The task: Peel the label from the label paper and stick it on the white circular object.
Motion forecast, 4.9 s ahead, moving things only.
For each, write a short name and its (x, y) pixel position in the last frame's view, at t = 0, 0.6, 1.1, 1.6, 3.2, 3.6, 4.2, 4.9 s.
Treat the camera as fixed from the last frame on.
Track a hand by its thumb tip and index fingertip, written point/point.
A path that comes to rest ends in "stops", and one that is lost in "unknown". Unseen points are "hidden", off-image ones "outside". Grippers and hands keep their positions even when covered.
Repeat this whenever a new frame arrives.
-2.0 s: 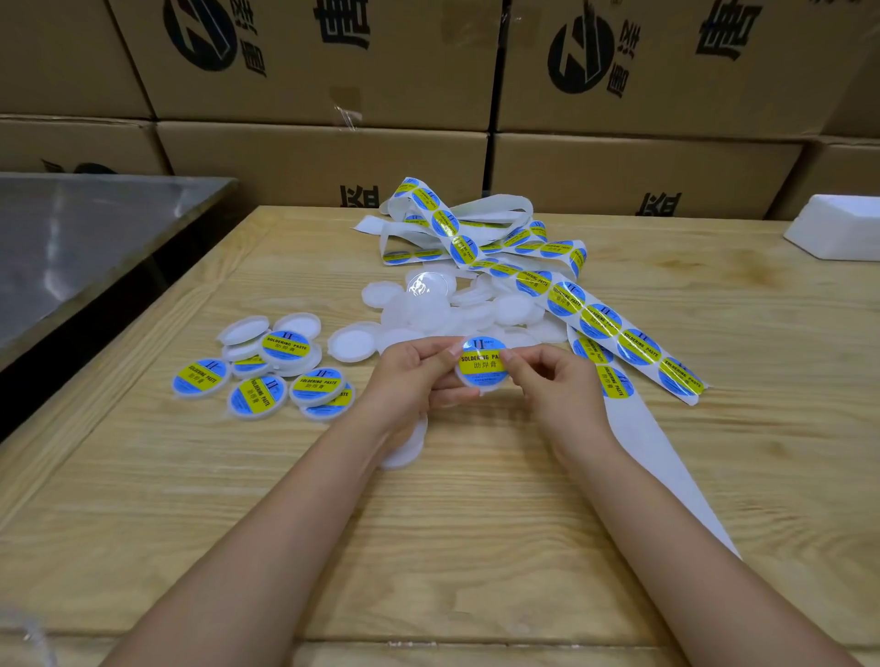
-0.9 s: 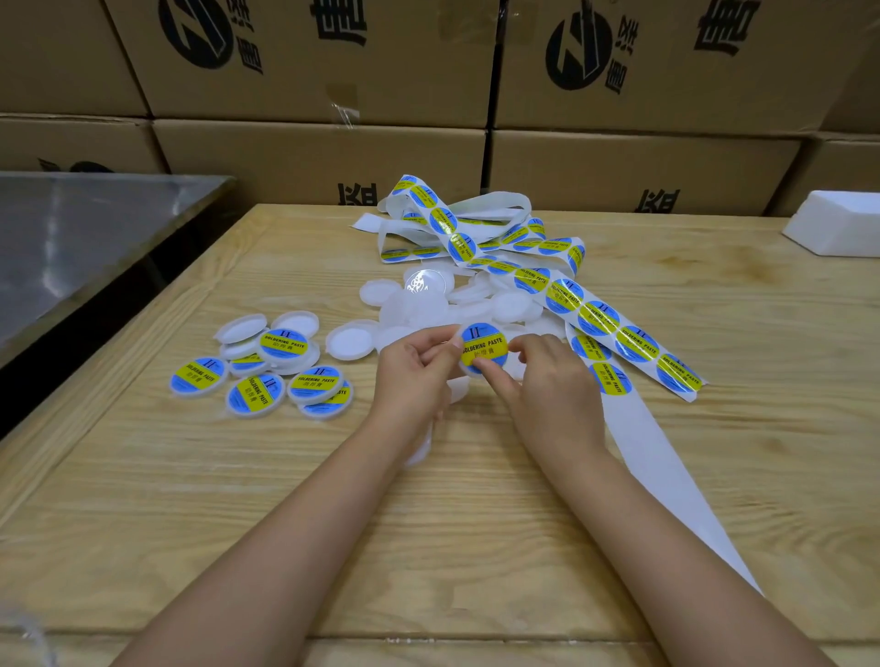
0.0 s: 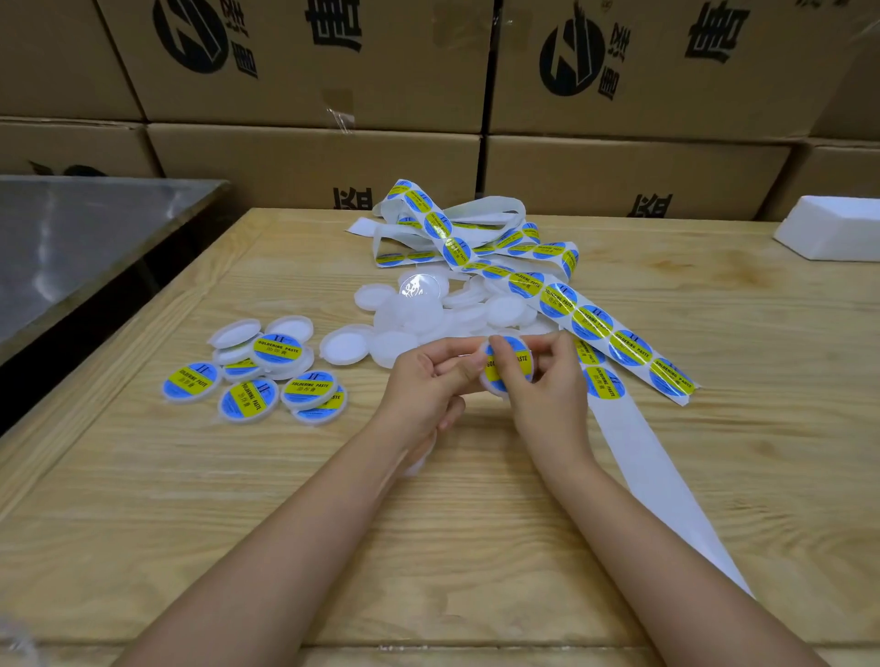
white round lid with label: (506, 363) (491, 355) (501, 362) (308, 273) (245, 305) stops
blue and yellow round label: hidden hidden hidden hidden hidden (589, 363) (455, 321) (472, 358)
long strip of label paper: (616, 413) (616, 413) (616, 413) (583, 349) (609, 381) (612, 392) (634, 385) (634, 385)
left hand: (486, 354)/(493, 347) (468, 342)/(479, 339) (487, 375)/(491, 334) (303, 282)/(314, 256) (600, 378)/(591, 365) (601, 376)/(600, 374) (446, 324)/(433, 328) (431, 353)/(431, 319)
right hand: (491, 338)/(516, 349) (502, 355)/(506, 338) (526, 344)/(517, 346) (599, 342)/(596, 332) (657, 335)/(614, 343) unknown

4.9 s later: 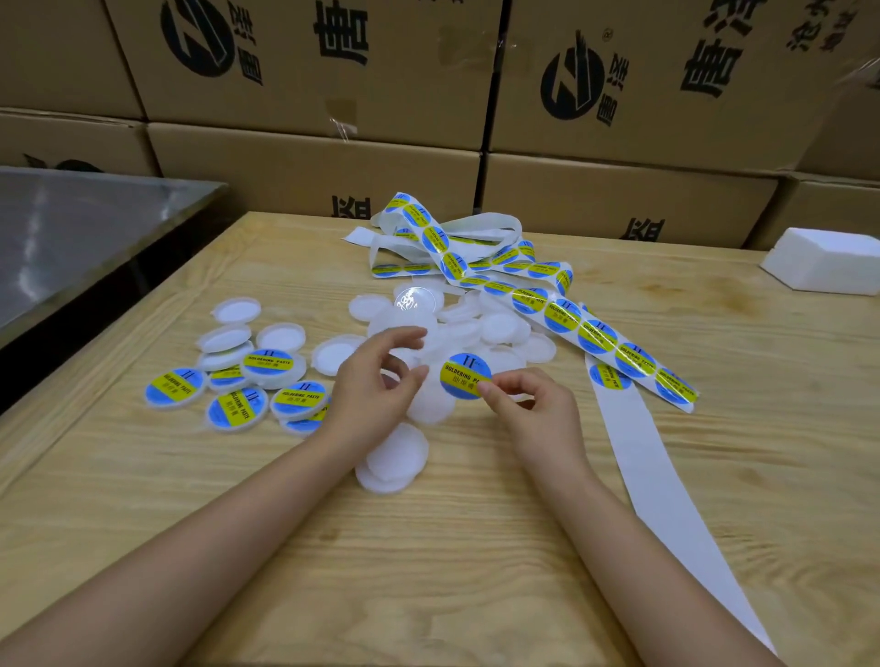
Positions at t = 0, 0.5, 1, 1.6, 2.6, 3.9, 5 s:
white round lid: (430, 402) (430, 402) (433, 397) (442, 399) (456, 387) (460, 395) (471, 396)
blue and yellow round label: (465, 375) (478, 363) (482, 340) (489, 328) (459, 386) (460, 395) (471, 396)
left hand: (424, 368)/(426, 334) (435, 408)/(418, 375) (454, 414)/(433, 343) (446, 377)/(443, 363) (438, 385)/(460, 374) (446, 391)/(463, 379) (453, 396)/(474, 377)
right hand: (476, 383)/(484, 386) (491, 371)/(495, 374) (479, 380)/(490, 353) (466, 386)/(490, 344) (474, 369)/(471, 396) (471, 380)/(481, 392) (483, 363)/(500, 396)

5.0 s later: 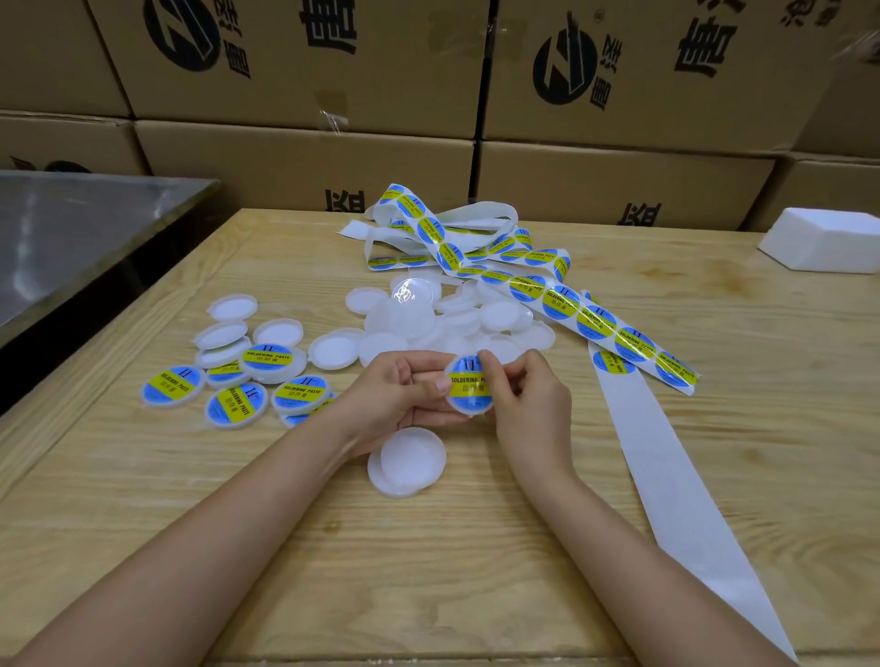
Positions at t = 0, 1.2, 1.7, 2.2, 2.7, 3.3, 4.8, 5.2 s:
white round lid: (470, 384) (469, 374) (468, 389) (370, 344) (327, 354) (277, 366) stops
blue and yellow round label: (470, 384) (469, 374) (468, 389) (370, 344) (327, 353) (277, 365) stops
blue and yellow round label: (613, 360) (613, 360) (613, 360) (613, 360) (596, 363) (569, 392) (507, 436) (508, 436)
long strip of label paper: (627, 396) (627, 396) (627, 396) (627, 396) (591, 369) (575, 422) (499, 464) (497, 461)
left hand: (452, 384)/(473, 365) (443, 366)/(469, 360) (463, 372)/(477, 370) (356, 316)/(377, 314) (287, 343)/(295, 318) (463, 394)/(483, 385) (503, 423)/(511, 395) (494, 422)/(491, 418)
right hand: (482, 351)/(500, 383) (437, 385)/(476, 328) (493, 352)/(481, 387) (498, 355)/(501, 333) (579, 380)/(587, 405) (583, 447)/(571, 442) (519, 383)/(495, 387) (527, 353)/(517, 392)

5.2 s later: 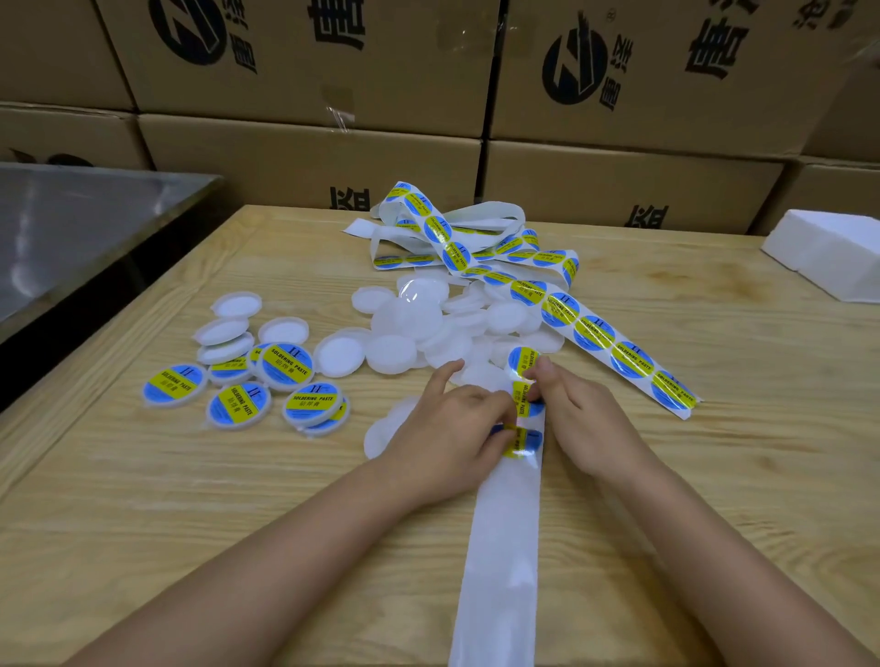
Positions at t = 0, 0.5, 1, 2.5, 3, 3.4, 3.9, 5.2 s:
white round lid: (485, 380) (485, 380) (485, 380) (485, 380) (480, 376) (468, 359) (466, 362) (468, 373)
blue and yellow round label: (520, 440) (526, 438) (477, 368) (511, 303) (526, 283) (529, 300) (484, 341) (468, 373)
long strip of label paper: (516, 468) (525, 465) (504, 451) stops
left hand: (505, 426)/(501, 421) (513, 424)/(510, 423) (455, 366)/(464, 370) (445, 364)/(461, 343) (455, 369)/(468, 346) (442, 347)/(459, 332) (441, 355)/(459, 348) (449, 361)/(462, 361)
right hand: (540, 355)/(528, 395) (554, 350)/(535, 361) (523, 382)/(513, 346) (467, 400)/(506, 320) (448, 383)/(516, 303) (493, 360)/(521, 323) (505, 341)/(498, 345) (484, 365)/(490, 377)

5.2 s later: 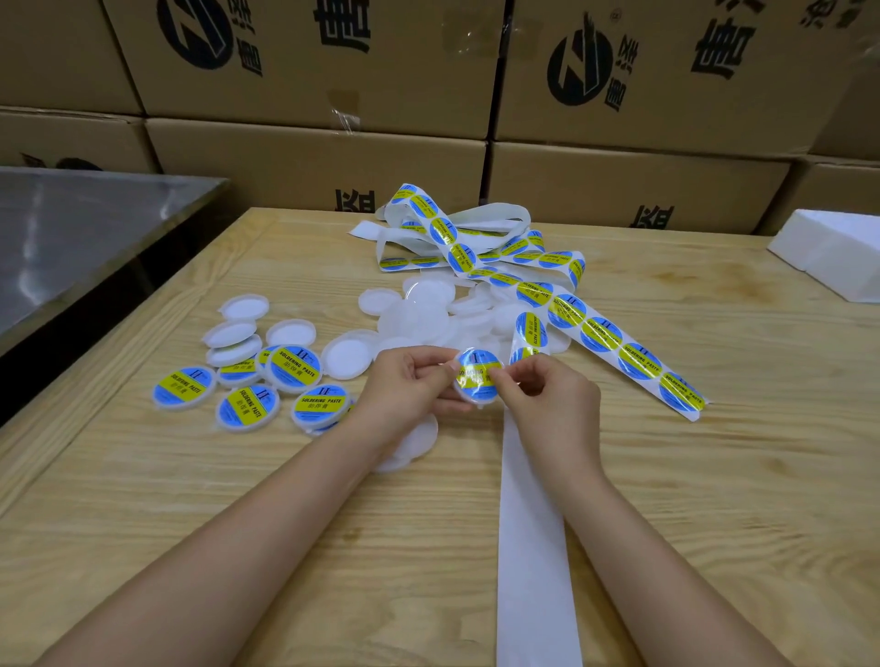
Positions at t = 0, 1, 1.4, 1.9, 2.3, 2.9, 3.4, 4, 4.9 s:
white round lid: (477, 375) (491, 370) (478, 363) (475, 367) (457, 355) (263, 336) (260, 342) (256, 352) (256, 352)
blue and yellow round label: (477, 375) (491, 370) (478, 363) (475, 367) (457, 355) (263, 336) (260, 342) (256, 352) (256, 352)
blue and yellow round label: hidden hidden hidden hidden hidden (529, 383) (522, 401) (528, 442) (508, 432)
long strip of label paper: (518, 454) (518, 454) (518, 454) (518, 454) (518, 454) (524, 431) (523, 443) (545, 479) (503, 470)
left hand: (457, 363)/(470, 363) (463, 361)/(475, 352) (451, 347)/(471, 340) (463, 368)/(473, 340) (431, 337)/(449, 324) (229, 315)/(242, 305) (266, 305)/(270, 274) (530, 441)/(522, 390) (495, 422)/(507, 395)
right hand: (492, 367)/(498, 379) (469, 362)/(502, 361) (494, 356)/(497, 360) (490, 361)/(496, 361) (477, 377)/(528, 313) (531, 389)/(530, 357) (511, 407)/(519, 360) (540, 381)/(514, 401) (529, 334)/(486, 368)

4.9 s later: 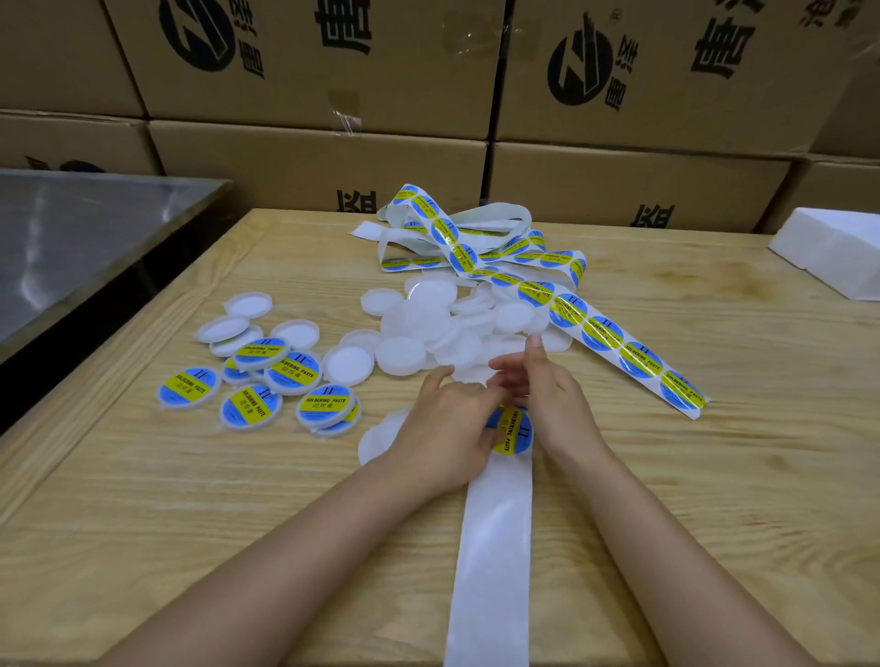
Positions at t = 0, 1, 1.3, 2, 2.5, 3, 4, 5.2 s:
white round lid: (395, 426) (395, 426) (404, 427) (423, 429) (450, 383) (477, 385) (483, 387) (470, 387)
blue and yellow round label: (510, 430) (483, 358) (498, 347) (484, 341) (499, 321) (520, 309) (480, 381) (468, 387)
long strip of label paper: (506, 468) (489, 409) (489, 409) (481, 439) (488, 423) (481, 453) stops
left hand: (497, 421)/(510, 394) (454, 374)/(470, 356) (467, 399)/(442, 312) (451, 439)/(436, 363) (424, 340)/(463, 366) (462, 376)/(478, 370) (460, 378)/(484, 366) (452, 378)/(474, 372)
right hand: (531, 334)/(489, 367) (495, 363)/(493, 369) (511, 355)/(508, 366) (468, 420)/(495, 350) (479, 412)/(505, 335) (494, 379)/(516, 334) (496, 370)/(499, 387) (483, 388)/(495, 392)

